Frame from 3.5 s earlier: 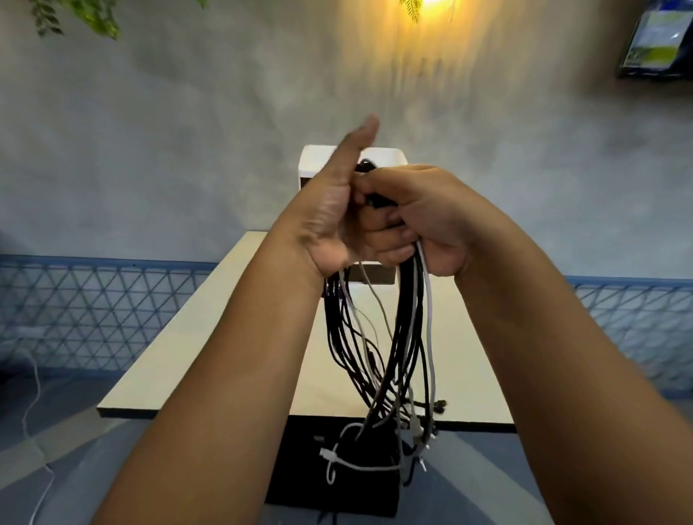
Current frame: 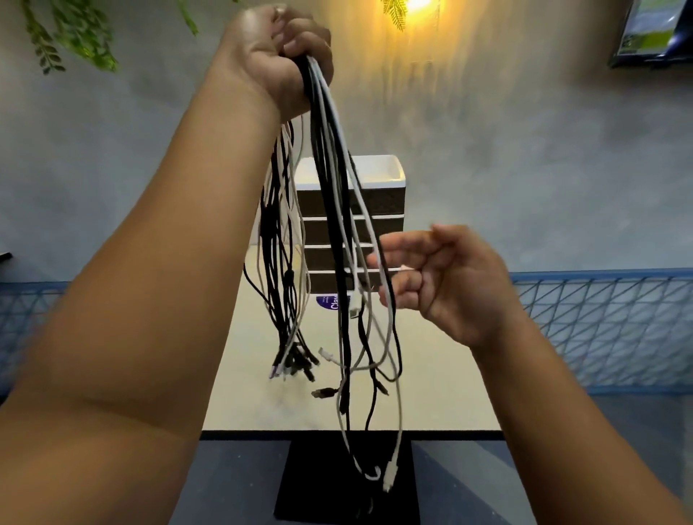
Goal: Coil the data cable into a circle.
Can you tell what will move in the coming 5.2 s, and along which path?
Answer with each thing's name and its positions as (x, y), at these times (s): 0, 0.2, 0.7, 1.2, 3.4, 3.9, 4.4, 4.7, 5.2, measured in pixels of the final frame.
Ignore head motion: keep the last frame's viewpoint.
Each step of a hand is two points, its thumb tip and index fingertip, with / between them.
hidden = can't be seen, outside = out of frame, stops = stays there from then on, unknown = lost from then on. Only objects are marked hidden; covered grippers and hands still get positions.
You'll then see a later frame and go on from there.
bundle of black and white data cables: hidden hidden hidden (372, 219) hidden hidden (351, 215) (379, 247) (398, 204)

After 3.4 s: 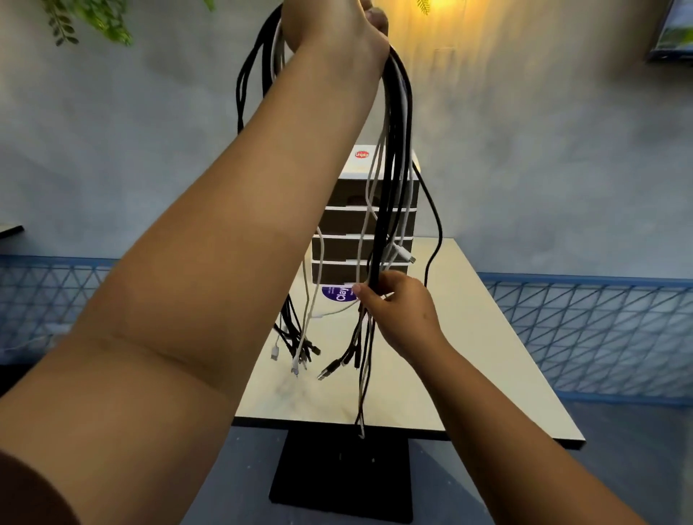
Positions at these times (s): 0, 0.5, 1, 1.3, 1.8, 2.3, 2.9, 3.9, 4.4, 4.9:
bundle of black and white data cables: hidden hidden (365, 205) (394, 241) (417, 197) (384, 164) (344, 145) (314, 248) (305, 279) (302, 289)

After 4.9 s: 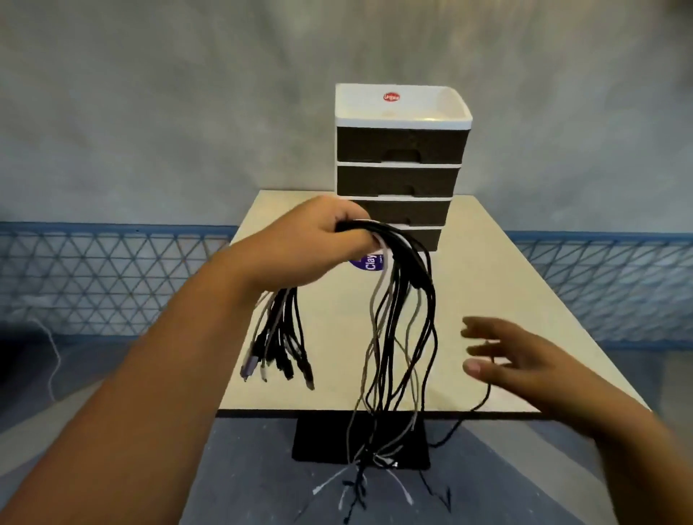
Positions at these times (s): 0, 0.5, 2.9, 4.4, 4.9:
bundle of black and white data cables: (403, 281) (425, 256) (355, 315) (417, 353) (380, 281)
left hand: (381, 236)/(373, 256) (395, 247)/(392, 261) (292, 180)/(300, 187) (395, 360)/(407, 349) unknown
right hand: (465, 369)/(457, 321) (441, 300)/(457, 315) (358, 404)/(368, 413) (429, 336)/(424, 291) unknown

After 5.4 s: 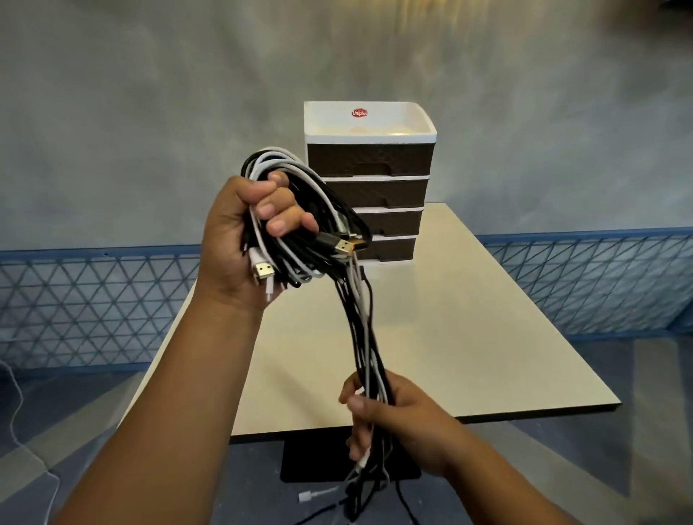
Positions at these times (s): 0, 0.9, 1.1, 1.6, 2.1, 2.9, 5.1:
bundle of black and white data cables: (319, 244) (358, 351) (367, 363) (350, 365) (364, 368) (330, 298) (360, 339)
left hand: (287, 192)/(280, 188) (382, 286)/(389, 357) (379, 366)/(399, 358) (350, 347)/(373, 353) (358, 361)/(375, 360) (301, 274)/(305, 274) (346, 309)/(357, 309)
right hand: (346, 395)/(345, 398) (371, 343)/(377, 311) (383, 336)/(379, 305) (365, 349)/(374, 281) (391, 346)/(376, 328) (397, 374)/(381, 334) (430, 320)/(420, 307)

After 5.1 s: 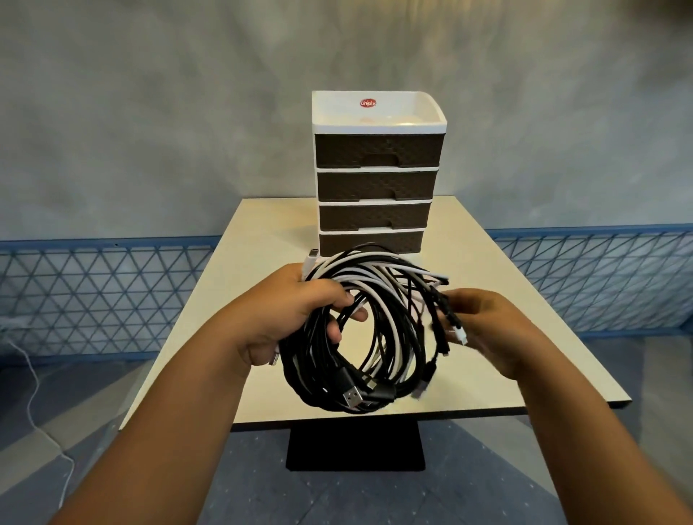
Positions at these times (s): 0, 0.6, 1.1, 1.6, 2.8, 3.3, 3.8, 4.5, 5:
bundle of black and white data cables: (366, 330) (373, 307) (369, 306) (340, 296) (399, 331) (406, 325) (388, 322) (374, 298) (380, 291)
left hand: (353, 299)/(363, 299) (359, 292)/(371, 281) (363, 286)/(369, 279) (327, 272)/(327, 274) (389, 300)/(362, 314) (383, 294)/(402, 294) (366, 301)/(374, 299) (361, 288)/(369, 282) (374, 284)/(381, 275)
right hand: (437, 313)/(427, 299) (372, 317)/(353, 315) (359, 302)/(355, 310) (386, 304)/(392, 341) unknown

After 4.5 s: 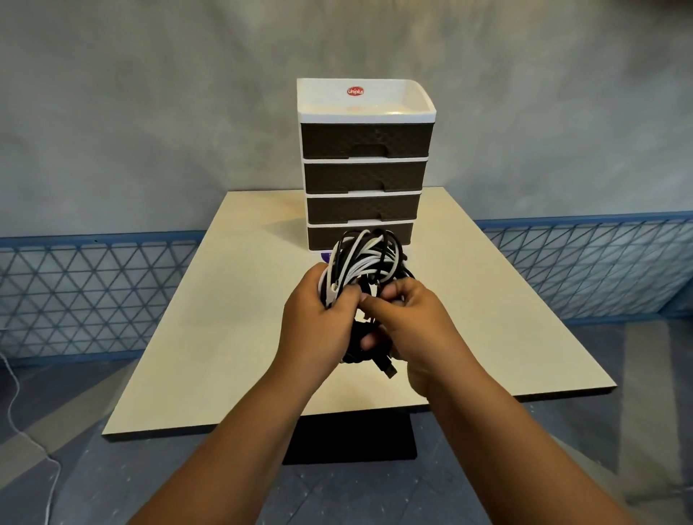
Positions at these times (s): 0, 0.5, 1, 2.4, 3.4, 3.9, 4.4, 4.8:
bundle of black and white data cables: (365, 292) (371, 285) (367, 296) (382, 355) (386, 355) (384, 354) (384, 358) (386, 362)
left hand: (351, 283)/(359, 276) (365, 279)/(371, 269) (358, 277)/(364, 279) (392, 303)/(388, 326) (343, 291)/(344, 282) (357, 300)/(356, 287) (341, 291)/(355, 277) (346, 304)/(352, 292)
right hand: (357, 293)/(381, 297) (363, 290)/(393, 282) (392, 305)/(400, 295) (397, 348)/(386, 303) (409, 344)/(403, 315) (405, 342)/(402, 313) (405, 348)/(401, 318) (406, 351)/(399, 322)

